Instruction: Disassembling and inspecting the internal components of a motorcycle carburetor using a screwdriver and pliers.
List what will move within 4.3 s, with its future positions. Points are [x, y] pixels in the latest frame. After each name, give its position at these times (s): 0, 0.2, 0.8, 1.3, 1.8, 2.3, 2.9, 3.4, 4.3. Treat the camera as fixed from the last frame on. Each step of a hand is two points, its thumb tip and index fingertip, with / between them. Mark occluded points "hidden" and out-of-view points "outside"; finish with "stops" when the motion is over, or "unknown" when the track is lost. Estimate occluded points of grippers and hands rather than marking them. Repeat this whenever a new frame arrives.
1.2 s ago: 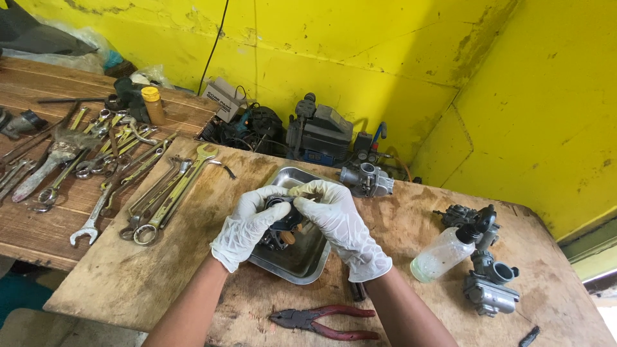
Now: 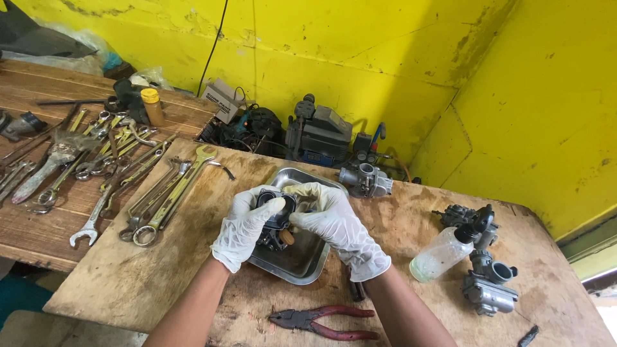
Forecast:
black and grey carburetor: [277, 219] [278, 220] [278, 220] [278, 220] [281, 220] [278, 220] [280, 220] [285, 218] [289, 215]
left hand: [290, 202]/[287, 192] [289, 201]/[286, 191] [291, 206]/[282, 191] [290, 205]/[280, 190] [281, 194]/[282, 189] [275, 195]/[287, 188] [274, 207]/[284, 196] [279, 220]/[283, 204] [296, 231]/[294, 202]
right hand: [278, 218]/[283, 196] [285, 204]/[286, 191] [284, 199]/[286, 190] [282, 199]/[283, 190] [280, 202]/[281, 192] [277, 201]/[278, 191] [279, 200]/[284, 193] [285, 194]/[288, 186] [289, 192]/[292, 184]

